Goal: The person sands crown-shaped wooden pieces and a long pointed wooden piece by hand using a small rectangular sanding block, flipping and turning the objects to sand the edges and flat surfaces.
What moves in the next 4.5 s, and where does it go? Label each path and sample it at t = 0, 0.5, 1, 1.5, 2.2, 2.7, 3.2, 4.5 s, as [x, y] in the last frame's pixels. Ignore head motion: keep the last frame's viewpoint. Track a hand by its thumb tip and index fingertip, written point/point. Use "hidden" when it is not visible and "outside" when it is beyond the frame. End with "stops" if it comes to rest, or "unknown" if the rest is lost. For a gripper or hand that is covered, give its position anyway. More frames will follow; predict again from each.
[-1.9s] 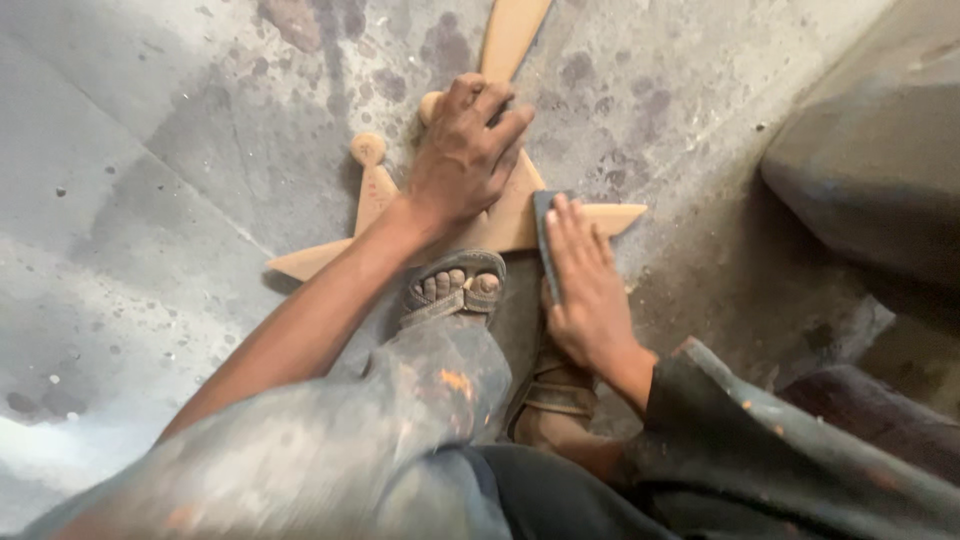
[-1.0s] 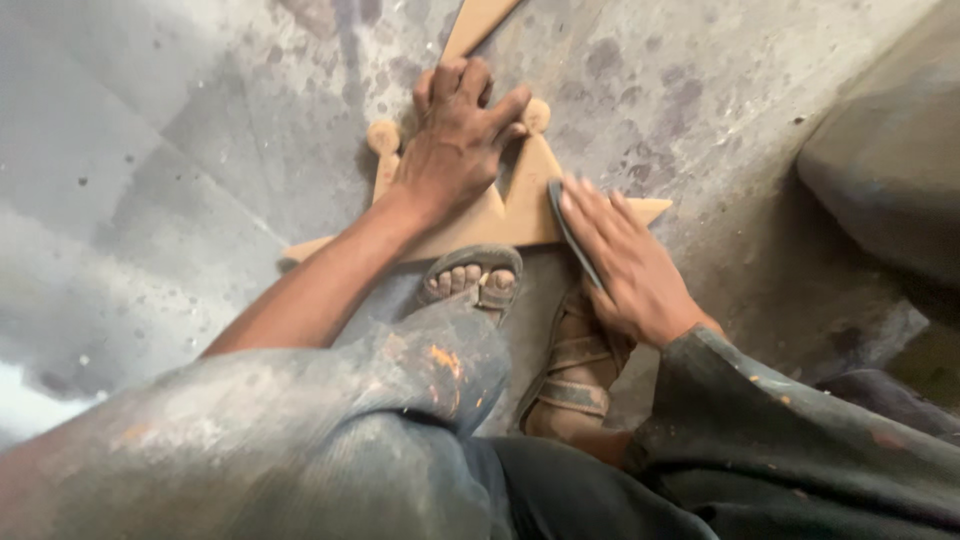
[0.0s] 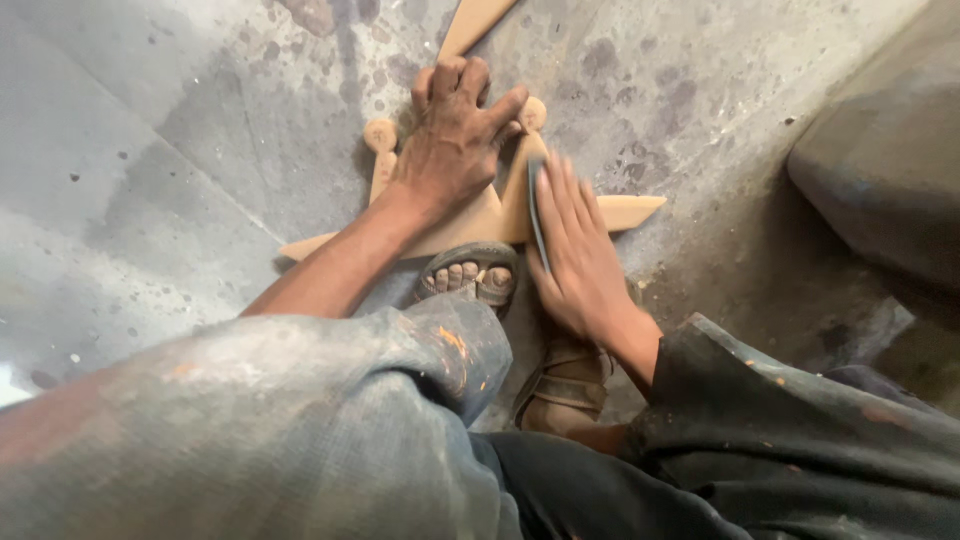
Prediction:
crown-shaped wooden piece: [474, 219] [480, 217] [478, 213] [485, 208] [483, 212] [484, 212] [482, 216] [497, 212]
small dark rectangular sanding block: [545, 214] [608, 201] [633, 217] [578, 224] [560, 174] [587, 249] [662, 208] [565, 193]
left hand: [521, 128]/[526, 97] [505, 128]/[523, 96] [469, 127]/[515, 66] [557, 190]/[524, 160] [559, 206]/[548, 164] [547, 190]/[544, 173] [545, 197]/[544, 174] [563, 189]/[537, 152]
right hand: [535, 254]/[546, 179] [591, 232]/[604, 161] [632, 270]/[648, 179] [562, 273]/[579, 176] [563, 237]/[570, 140] [593, 289]/[595, 202] [651, 241]/[654, 167] [578, 246]/[568, 159]

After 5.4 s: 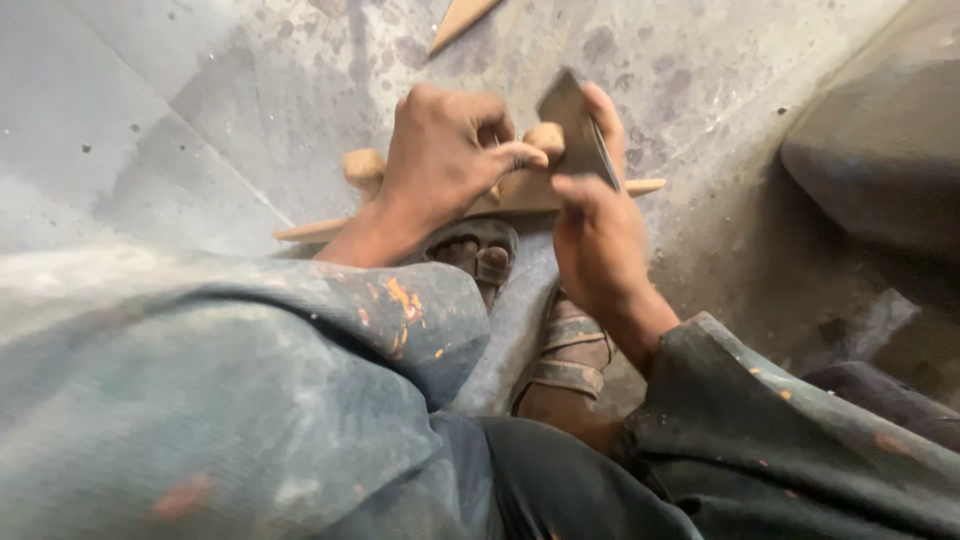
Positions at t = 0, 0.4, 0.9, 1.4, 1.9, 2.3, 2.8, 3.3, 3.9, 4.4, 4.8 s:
crown-shaped wooden piece: [480, 192] [471, 195] [464, 192] [457, 186] [455, 184] [454, 186] [450, 184] [467, 180] outside [546, 19] [532, 36]
small dark rectangular sanding block: [579, 132] [548, 110] [562, 162] [562, 160] [567, 162] [572, 164] [556, 124] [544, 85] [593, 108] [638, 128] [627, 139]
left hand: [547, 156]/[504, 143] [546, 159]/[509, 143] [544, 162]/[509, 141] [519, 109]/[494, 126] [503, 90]/[484, 133] [502, 91]/[484, 134] [497, 81]/[488, 123] [516, 133]/[482, 115] [688, 29]/outside outside outside
right hand: [558, 192]/[586, 93] [544, 203]/[588, 77] [587, 219]/[563, 127] [594, 201]/[555, 116] [651, 230]/[589, 169] [614, 216]/[560, 145] [587, 203]/[536, 133] [576, 159]/[534, 104] [631, 146]/[611, 107] [610, 134]/[598, 91] [633, 131]/[622, 72]

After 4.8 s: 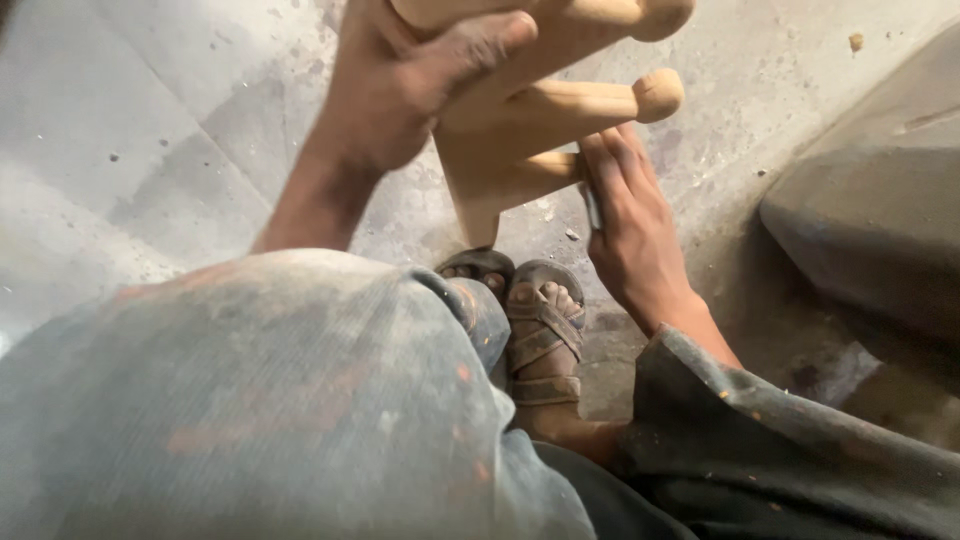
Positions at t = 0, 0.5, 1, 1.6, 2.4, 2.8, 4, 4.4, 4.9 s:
crown-shaped wooden piece: [510, 98] [509, 89] [488, 88] [548, 105] [515, 100] [535, 100] [546, 90] [522, 87] [503, 76]
small dark rectangular sanding block: [593, 187] [602, 185] [643, 253] [618, 169] [637, 190] [557, 185] [544, 191] [530, 171] [493, 178]
left hand: [519, 27]/[525, 19] [531, 21]/outside [500, 17]/outside [630, 40]/[627, 4] [554, 13]/outside [600, 17]/outside [593, 12]/outside outside/[546, 24] outside/[491, 13]
right hand: [598, 181]/[589, 129] [634, 211]/[602, 151] [632, 273]/[624, 211] [639, 186]/[596, 129] [676, 269]/[620, 192] [566, 203]/[545, 151] [557, 197]/[551, 151] [545, 199]/[544, 137] [501, 187]/[515, 117]

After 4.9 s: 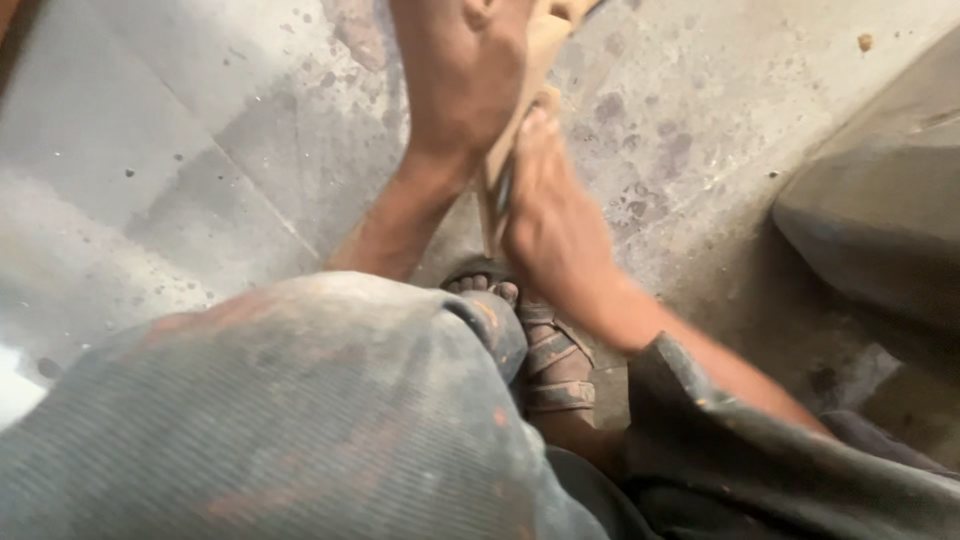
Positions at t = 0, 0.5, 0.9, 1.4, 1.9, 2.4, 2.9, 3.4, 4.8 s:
crown-shaped wooden piece: [518, 75] [489, 75] [467, 75] [441, 70] [465, 58] [490, 68] [521, 57] [511, 54] [479, 114]
small dark rectangular sanding block: [507, 177] [593, 150] [519, 153] [500, 221] [546, 120] [565, 114] [602, 70] [585, 122] [681, 125]
right hand: [515, 186]/[530, 115] [595, 168]/[556, 80] [516, 193]/[511, 94] [523, 237]/[488, 160] [541, 152]/[547, 82] [570, 123]/[544, 113] [601, 73]/[589, 70] [592, 117]/[580, 94] [682, 156]/[665, 124]

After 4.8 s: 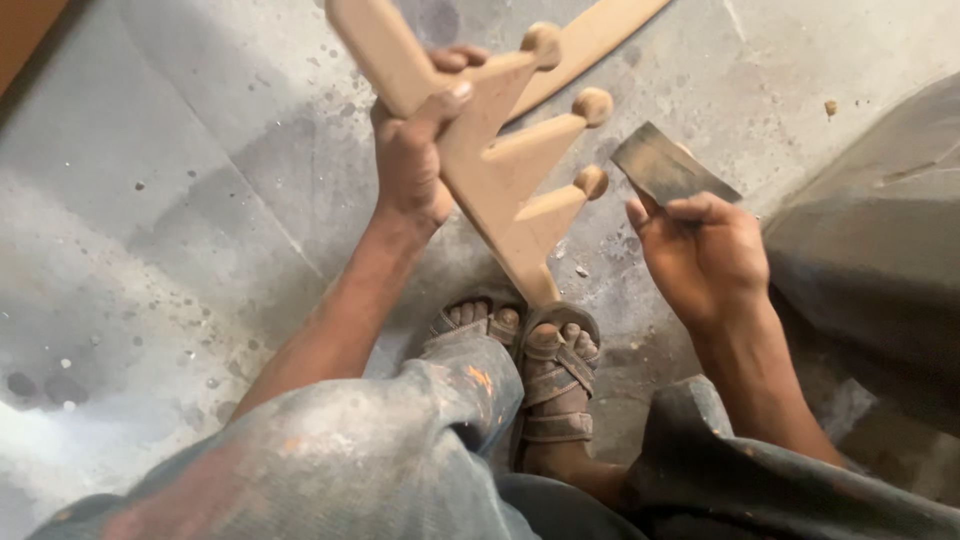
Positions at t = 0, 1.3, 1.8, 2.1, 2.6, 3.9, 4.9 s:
crown-shaped wooden piece: [483, 158] [473, 200] [474, 202] [486, 201] [485, 210] stops
small dark rectangular sanding block: [672, 171] [506, 232] [620, 163] [585, 182] [599, 156] [571, 117] [557, 137]
left hand: [472, 103]/[469, 75] [429, 151]/[432, 140] [427, 146]/[365, 129] [531, 126]/[516, 78] [499, 104]/[499, 92] [501, 117]/[497, 90] [497, 108]/[492, 94]
right hand: [673, 200]/[657, 169] [510, 269]/[524, 197] [604, 210]/[637, 129] [576, 198]/[608, 157] [609, 151]/[616, 124] [566, 172]/[587, 74] [587, 178]/[556, 92]

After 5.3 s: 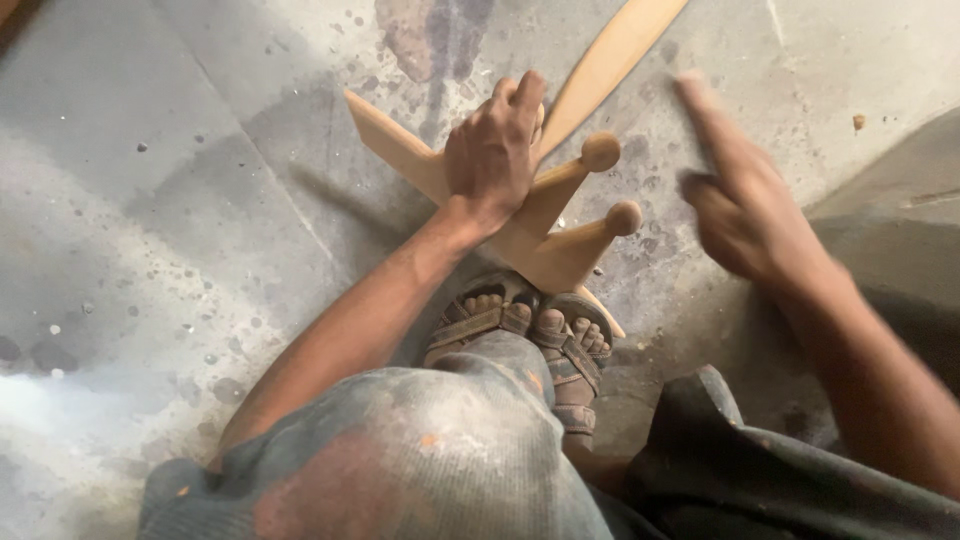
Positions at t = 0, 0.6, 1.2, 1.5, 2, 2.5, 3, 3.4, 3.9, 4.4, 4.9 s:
crown-shaped wooden piece: [518, 213] [515, 212] [517, 215] [519, 188] [556, 151] [568, 126] [587, 124] [592, 128] [600, 121] [594, 125] [604, 127]
small dark rectangular sanding block: [702, 158] [657, 215] [775, 72] [714, 107] [735, 102] [758, 96] [794, 123] [779, 140] [802, 123] [826, 104] [852, 84]
left hand: [537, 109]/[531, 97] [526, 111]/[518, 98] [538, 112]/[537, 96] [559, 69]/[577, 45] [666, 58]/[671, 38] [662, 39]/[675, 15] [718, 75]/[720, 34] [709, 51]/[715, 29] [718, 48]/[708, 21] [708, 88]/[716, 39] [733, 47]/[731, 33]
right hand: [685, 172]/[689, 68] [682, 209]/[683, 196] [790, 66]/[786, 11] [740, 121]/[728, 74] [773, 146]/[708, 79] [742, 175]/[706, 101] [805, 208]/[791, 92] [769, 182]/[743, 107] [778, 176]/[735, 101] [810, 155]/[780, 77] [811, 159]/[815, 73]

